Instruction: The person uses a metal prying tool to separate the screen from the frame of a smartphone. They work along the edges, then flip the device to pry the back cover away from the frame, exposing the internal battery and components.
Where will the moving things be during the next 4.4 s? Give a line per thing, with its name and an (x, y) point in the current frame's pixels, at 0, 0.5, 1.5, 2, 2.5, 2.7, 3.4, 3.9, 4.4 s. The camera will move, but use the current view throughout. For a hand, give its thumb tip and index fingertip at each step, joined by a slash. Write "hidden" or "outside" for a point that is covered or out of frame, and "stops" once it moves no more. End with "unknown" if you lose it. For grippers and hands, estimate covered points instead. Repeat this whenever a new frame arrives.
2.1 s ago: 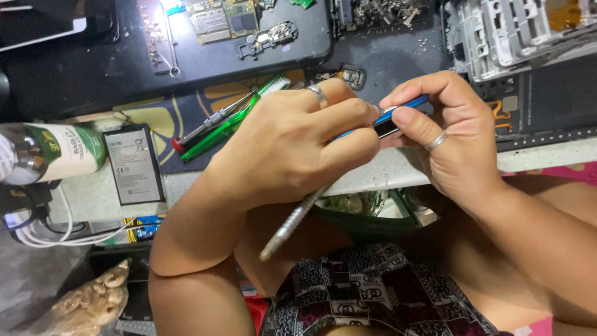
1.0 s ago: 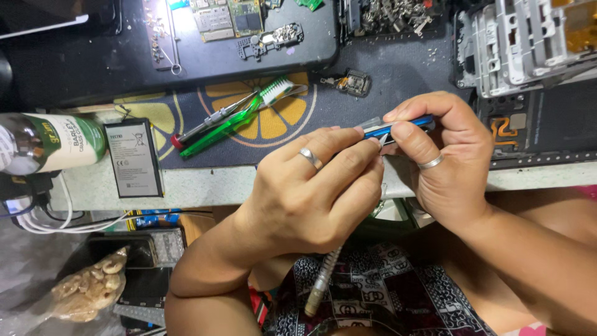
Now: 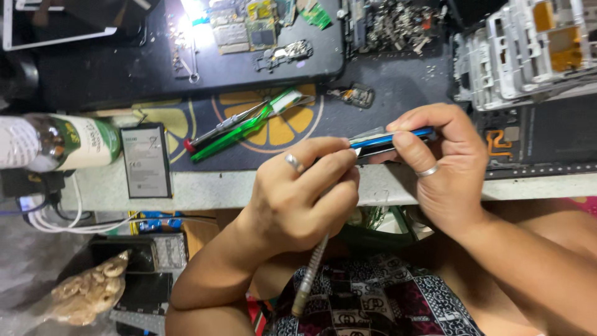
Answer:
blue-framed smartphone: (359, 146) (357, 151) (347, 151) (344, 153) (333, 153) (335, 155) (336, 156) (344, 153) (355, 152)
metal prying knife: (325, 238) (304, 225) (300, 240) (295, 239) (294, 242) (285, 240) (304, 240) (292, 243) (281, 243)
left hand: (353, 180)/(350, 178) (348, 173)/(343, 172) (320, 198)/(317, 187) (325, 187)/(321, 181) (318, 186)/(315, 180) (317, 184)/(311, 181) (324, 184)/(324, 179) (313, 180)/(310, 183) (314, 183)/(306, 181)
right hand: (399, 134)/(407, 129) (371, 152)/(370, 140) (374, 145)/(375, 138) (347, 155)/(339, 140) (355, 148)/(353, 140) (357, 151)/(349, 138) (337, 149)/(345, 144) (340, 150)/(348, 145) (340, 151)/(351, 147)

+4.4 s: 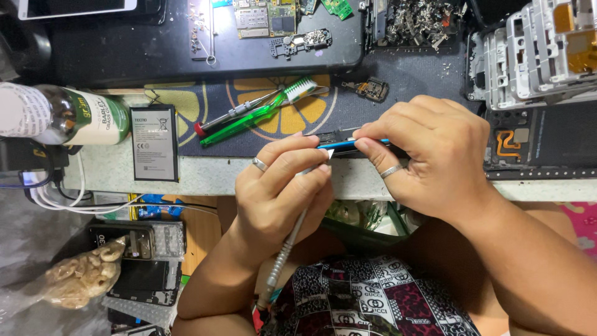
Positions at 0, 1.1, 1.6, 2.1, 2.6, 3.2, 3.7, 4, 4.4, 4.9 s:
left hand: (330, 172)/(324, 169) (327, 180)/(322, 172) (324, 181)/(318, 172) (317, 188)/(313, 178) (324, 178)/(313, 187) (320, 191)/(315, 183) (318, 184)/(309, 188) (318, 176)/(308, 189) (313, 180)/(305, 182) (317, 176)/(308, 180)
right hand: (358, 141)/(369, 139) (336, 147)/(342, 143) (334, 145)/(341, 143) (335, 144)/(341, 142) (336, 146)/(342, 142) (340, 148)/(339, 142) (339, 148)/(339, 144) (336, 146)/(335, 141) (335, 145)/(335, 140) (343, 145)/(345, 140)

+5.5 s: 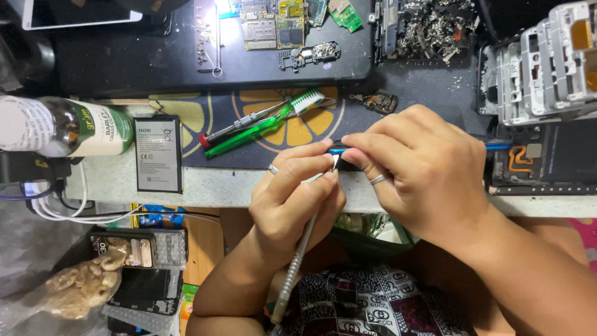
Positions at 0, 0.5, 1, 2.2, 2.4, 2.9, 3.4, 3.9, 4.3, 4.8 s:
blue-framed smartphone: (420, 149) (411, 153) (403, 152) (410, 157) (401, 157) (393, 157) (394, 159) stops
metal prying knife: (306, 238) (310, 234) (312, 237) (308, 237) (302, 224) (285, 230) (287, 235) (276, 217) (315, 240) (310, 243)
left hand: (337, 173)/(329, 176) (340, 179)/(332, 178) (336, 179)/(323, 187) (335, 181)/(324, 189) (330, 166)/(311, 184) (324, 183)/(308, 186) (326, 182)/(312, 184) (320, 182)/(309, 180) (331, 181)/(325, 184) (329, 193)/(320, 187)

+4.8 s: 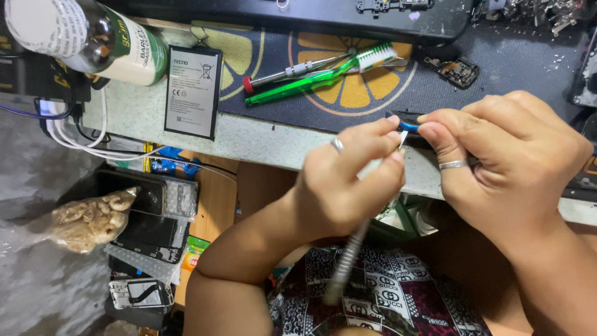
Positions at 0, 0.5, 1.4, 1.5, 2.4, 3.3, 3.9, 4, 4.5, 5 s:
blue-framed smartphone: (491, 139) (489, 139) (488, 141) (490, 144) (488, 144) (514, 150) (521, 144) (523, 147) (513, 151) (464, 135)
metal prying knife: (367, 219) (365, 221) (377, 222) (377, 224) (321, 186) (318, 166) (324, 178) (316, 166) (369, 178) (325, 158)
left hand: (396, 167)/(393, 158) (404, 163)/(390, 166) (406, 153)/(397, 163) (409, 150)/(396, 162) (391, 154)/(370, 149) (385, 144)/(369, 148) (390, 144)/(384, 100) (371, 130)/(369, 105) (420, 141)/(422, 134) (386, 133)/(381, 118)
right hand: (423, 120)/(436, 121) (422, 122)/(433, 121) (418, 121)/(431, 125) (419, 121)/(432, 125) (425, 126)/(434, 123) (428, 130)/(437, 130) (428, 136)/(445, 124) (436, 139)/(447, 122) (451, 139)/(462, 105) (488, 156)/(511, 116)

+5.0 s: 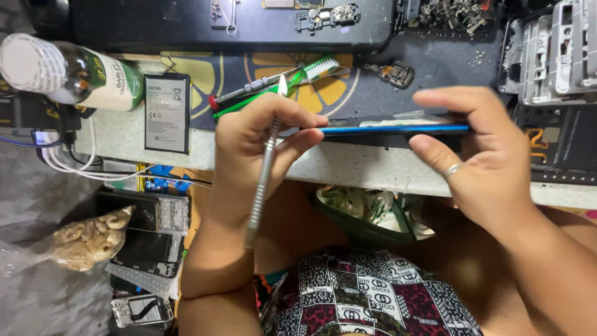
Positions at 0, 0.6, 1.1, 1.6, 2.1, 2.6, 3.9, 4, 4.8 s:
blue-framed smartphone: (387, 129) (378, 135) (365, 134) (360, 133) (360, 132) (359, 128) (331, 138) stops
metal prying knife: (268, 161) (261, 184) (317, 201) (328, 204) (322, 197) (332, 197) (332, 206) (334, 205) (343, 205)
left hand: (319, 134)/(310, 122) (311, 138)/(309, 88) (360, 166)/(351, 165) (368, 169)/(360, 168) (374, 156)/(362, 159) (376, 160)/(368, 162) (374, 167)/(368, 167) (374, 170)/(370, 167) (380, 170)/(373, 173)
right hand: (418, 145)/(429, 108) (408, 135)/(412, 126) (386, 133)/(392, 126) (388, 129)/(392, 133) (419, 138)/(411, 119) (414, 121)/(404, 115) (412, 130)/(391, 123) stops

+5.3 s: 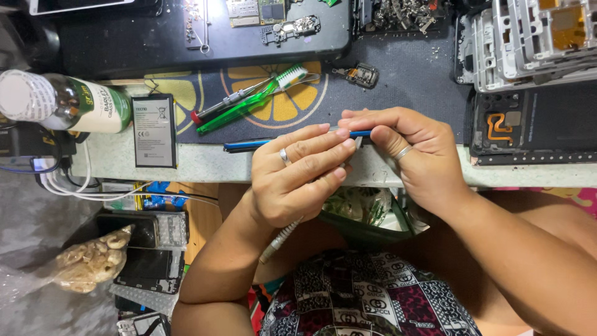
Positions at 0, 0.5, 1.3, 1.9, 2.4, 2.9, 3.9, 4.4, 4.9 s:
blue-framed smartphone: (300, 140) (304, 135) (401, 44) (391, 51) (387, 55) (375, 71) (385, 83) (383, 93) (390, 88)
metal prying knife: (312, 203) (316, 198) (319, 120) (320, 131) (315, 135) (292, 128) (319, 145) (306, 136) (327, 143)
left hand: (345, 167)/(336, 170) (356, 160)/(342, 159) (353, 49)/(320, 83) (348, 53)/(329, 88) (346, 56)/(325, 78) (339, 44)/(313, 51) (340, 55)/(320, 87) (349, 54)/(330, 65) (345, 72)/(326, 79)
right hand: (374, 131)/(355, 127) (362, 149)/(356, 117) (419, 16)/(458, 2) (361, 66)/outside (364, 61)/outside (337, 94)/outside (357, 88)/outside (342, 123)/(400, 0) (349, 91)/outside

